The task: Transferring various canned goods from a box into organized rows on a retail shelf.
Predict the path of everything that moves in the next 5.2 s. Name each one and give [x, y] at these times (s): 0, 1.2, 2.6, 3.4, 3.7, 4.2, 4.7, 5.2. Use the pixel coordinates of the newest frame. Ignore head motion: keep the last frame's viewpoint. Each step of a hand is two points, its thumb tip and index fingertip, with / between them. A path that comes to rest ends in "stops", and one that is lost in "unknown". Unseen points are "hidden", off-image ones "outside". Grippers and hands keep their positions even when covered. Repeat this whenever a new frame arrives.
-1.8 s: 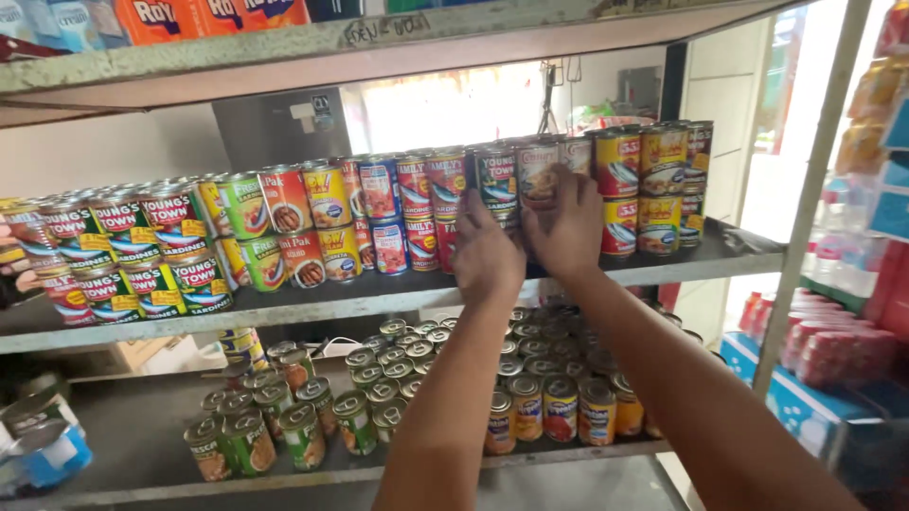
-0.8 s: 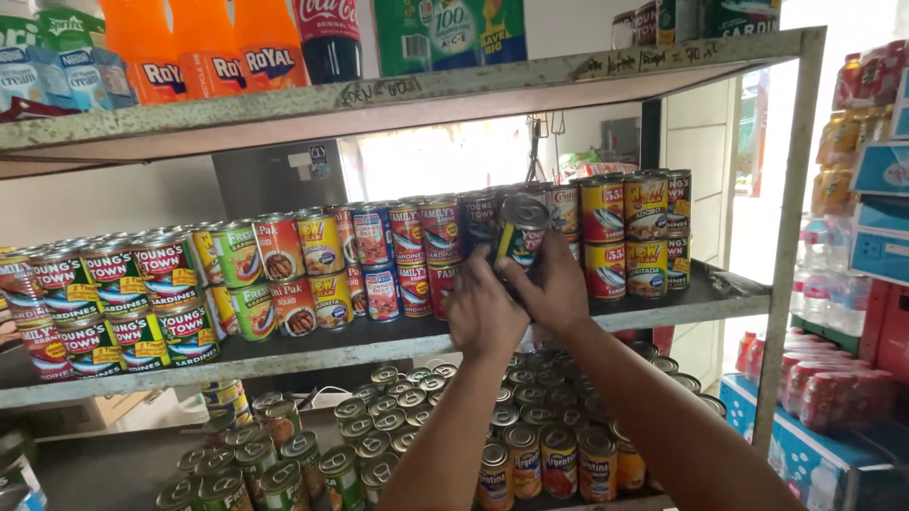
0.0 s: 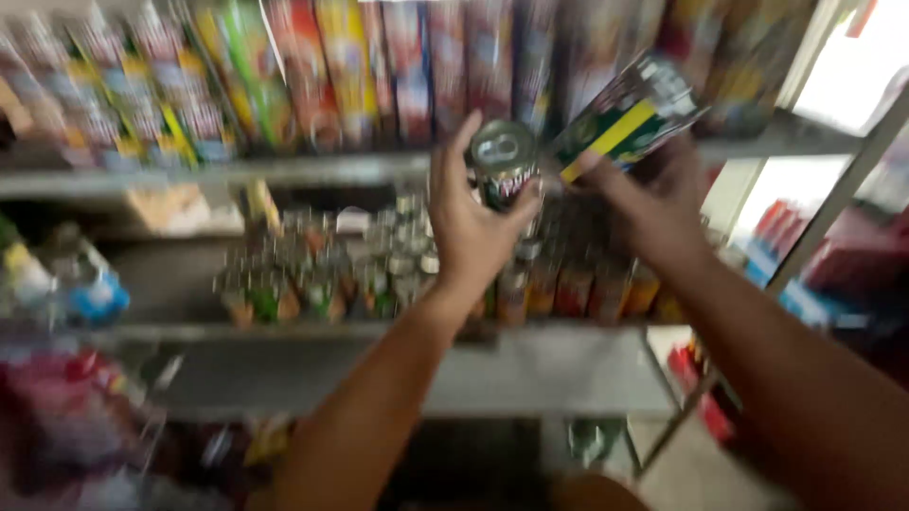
green Young's Town sardine can: [625, 121] [487, 460] hidden hidden hidden hidden [493, 433] hidden
green Young's Town sardine can: [503, 163] [446, 450] hidden hidden hidden hidden [459, 446] [459, 446]
white Century tuna can: [616, 14] [616, 14] [616, 14] [595, 11] [612, 12] outside [562, 280] [480, 482]
white Century tuna can: hidden hidden [599, 82] hidden hidden [607, 98] [478, 306] [422, 471]
left hand: [533, 185]/[476, 122] [459, 471]/[442, 439] [588, 152]/[581, 87] [603, 108]/[558, 78] [603, 113]/[565, 77] [614, 131]/[573, 70] [486, 330]/[455, 286] [436, 480]/[411, 458]
right hand: [590, 164]/[608, 134] [483, 486]/[492, 450] [615, 138]/[632, 91] [568, 42]/outside [575, 50]/outside [645, 31]/outside [558, 309]/[579, 264] [471, 508]/[480, 463]

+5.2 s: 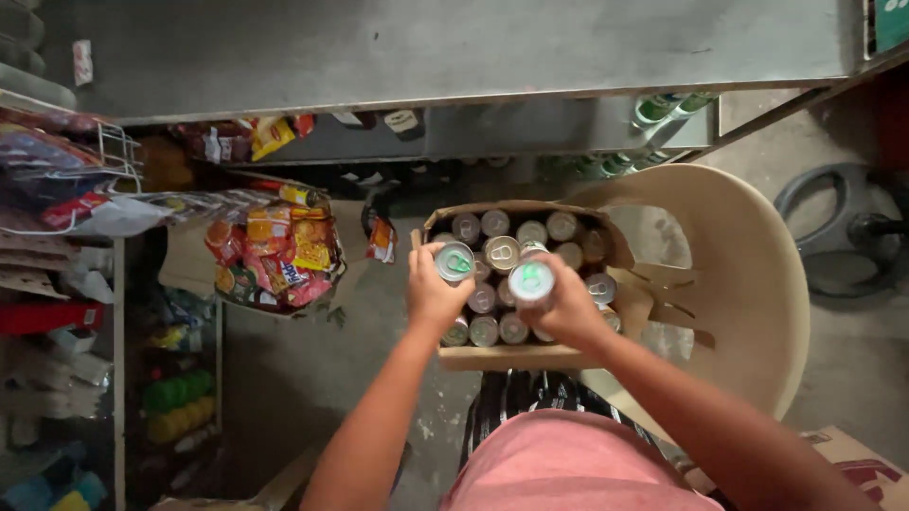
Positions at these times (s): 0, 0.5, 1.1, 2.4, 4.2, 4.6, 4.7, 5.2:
white Century tuna can: [531, 284] [493, 270] [496, 267] hidden hidden hidden hidden hidden
white Century tuna can: [454, 263] [471, 237] [476, 240] hidden hidden [453, 239] stops
white Century tuna can: hidden hidden hidden hidden hidden outside [749, 118] [551, 247]
white Century tuna can: hidden hidden hidden hidden hidden [706, 112] [565, 175] [502, 247]
left hand: [473, 272]/[441, 246] [479, 254]/[458, 220] [473, 262]/[471, 213] unknown
right hand: [517, 308]/[532, 259] [491, 295]/[493, 251] [501, 294]/[504, 234] unknown

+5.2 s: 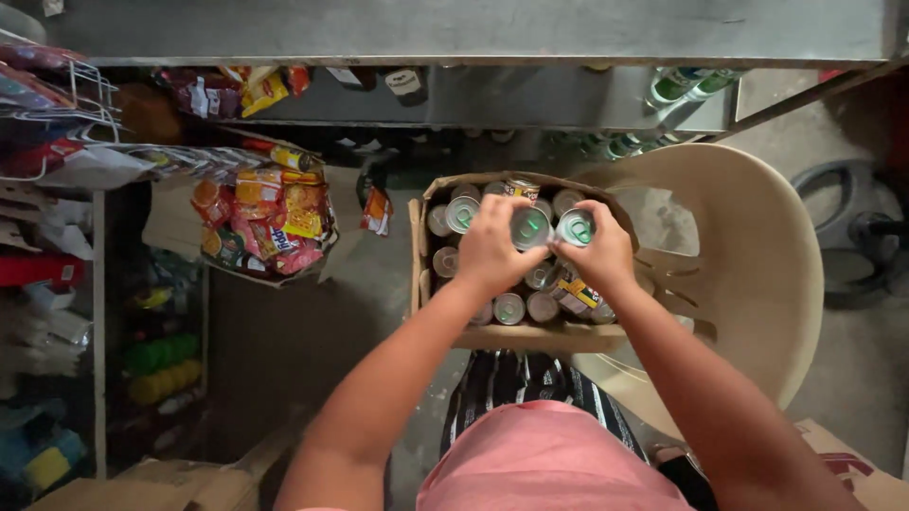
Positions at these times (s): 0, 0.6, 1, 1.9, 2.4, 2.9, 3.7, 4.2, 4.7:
white Century tuna can: [575, 229] [557, 239] hidden hidden hidden hidden hidden hidden hidden
left hand: [542, 245]/[525, 202] [536, 277]/[537, 225] [610, 226]/[636, 180] unknown
right hand: [554, 244]/[577, 208] [558, 241]/[567, 218] [594, 209]/[589, 208] unknown

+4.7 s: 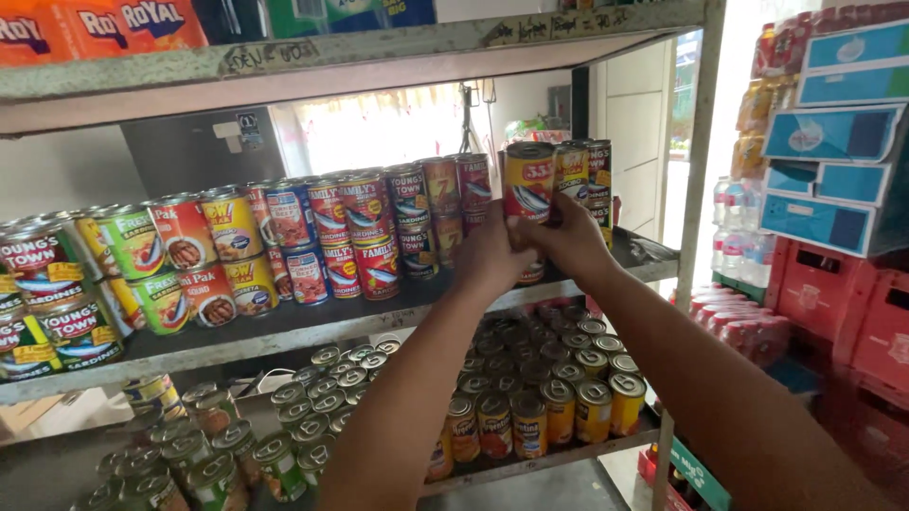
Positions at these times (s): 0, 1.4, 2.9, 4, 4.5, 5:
red and yellow 555 sardine can: [528, 182] outside hidden hidden hidden outside
red and yellow 555 sardine can: [528, 260] outside hidden hidden hidden hidden
yellow Wow Ulam can: [571, 172] [571, 172] [571, 172] [608, 157] [520, 369] outside
yellow Wow Ulam can: [590, 222] [590, 222] [590, 222] hidden [530, 304] outside
left hand: [535, 254]/[504, 213] outside [586, 277]/[576, 233] [583, 224]/[554, 199] [549, 307]/[511, 277] outside
right hand: [514, 226]/[524, 206] outside [610, 211]/[618, 190] [570, 188]/[607, 158] [603, 262]/[610, 246] outside

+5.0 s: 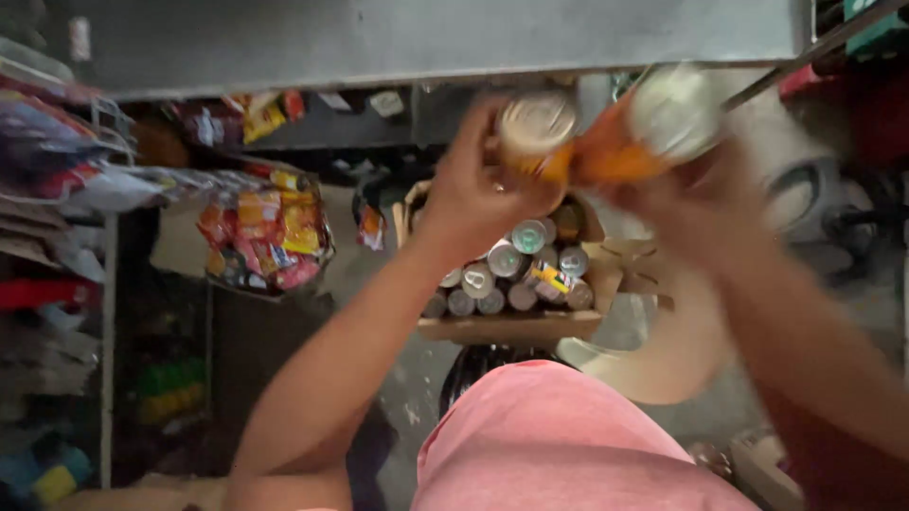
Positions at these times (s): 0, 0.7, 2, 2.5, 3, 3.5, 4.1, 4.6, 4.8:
yellow Wow Ulam can: [646, 131] [513, 268] hidden hidden hidden hidden hidden hidden hidden
yellow Wow Ulam can: [537, 139] [484, 289] hidden hidden hidden hidden hidden hidden hidden
left hand: [556, 186]/[524, 107] [481, 306]/[486, 270] unknown
right hand: [601, 179]/[623, 123] [513, 290]/[516, 251] unknown

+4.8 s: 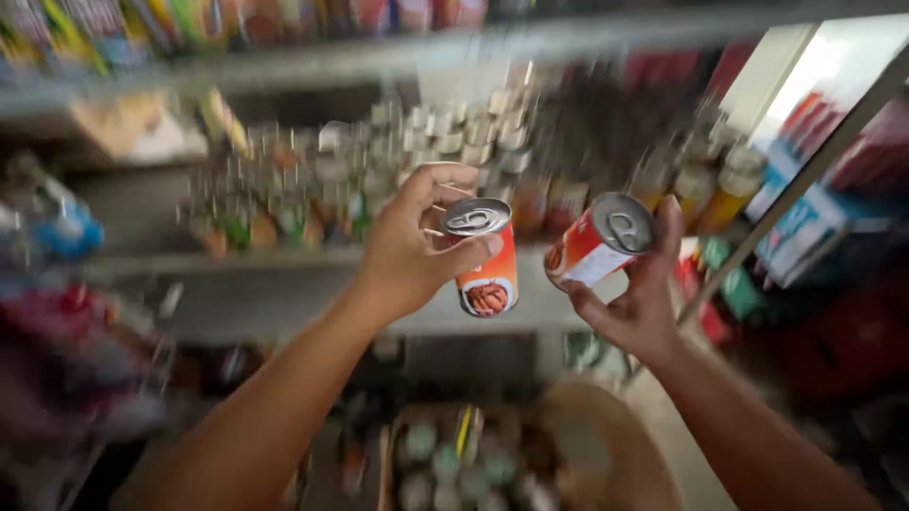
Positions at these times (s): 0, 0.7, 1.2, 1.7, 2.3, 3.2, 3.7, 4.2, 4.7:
orange Uni-Pak can: [599, 241] [498, 436] [471, 462] [454, 473] [463, 464] [462, 490] hidden hidden hidden
orange Uni-Pak can: [483, 257] [439, 424] [430, 457] [427, 469] [439, 467] [440, 494] hidden hidden hidden
left hand: [492, 245]/[471, 175] [454, 427]/[433, 403] [443, 465]/[429, 437] [435, 484]/[430, 446] [424, 478]/[426, 428] outside/[437, 447] [521, 409]/[512, 358] [707, 142]/[732, 21] outside
right hand: [579, 285]/[670, 203] [499, 463]/[496, 407] [473, 491]/[472, 440] [451, 500]/[462, 466] [452, 482]/[449, 456] [453, 510]/[447, 449] [533, 391]/[554, 340] [740, 87]/outside outside

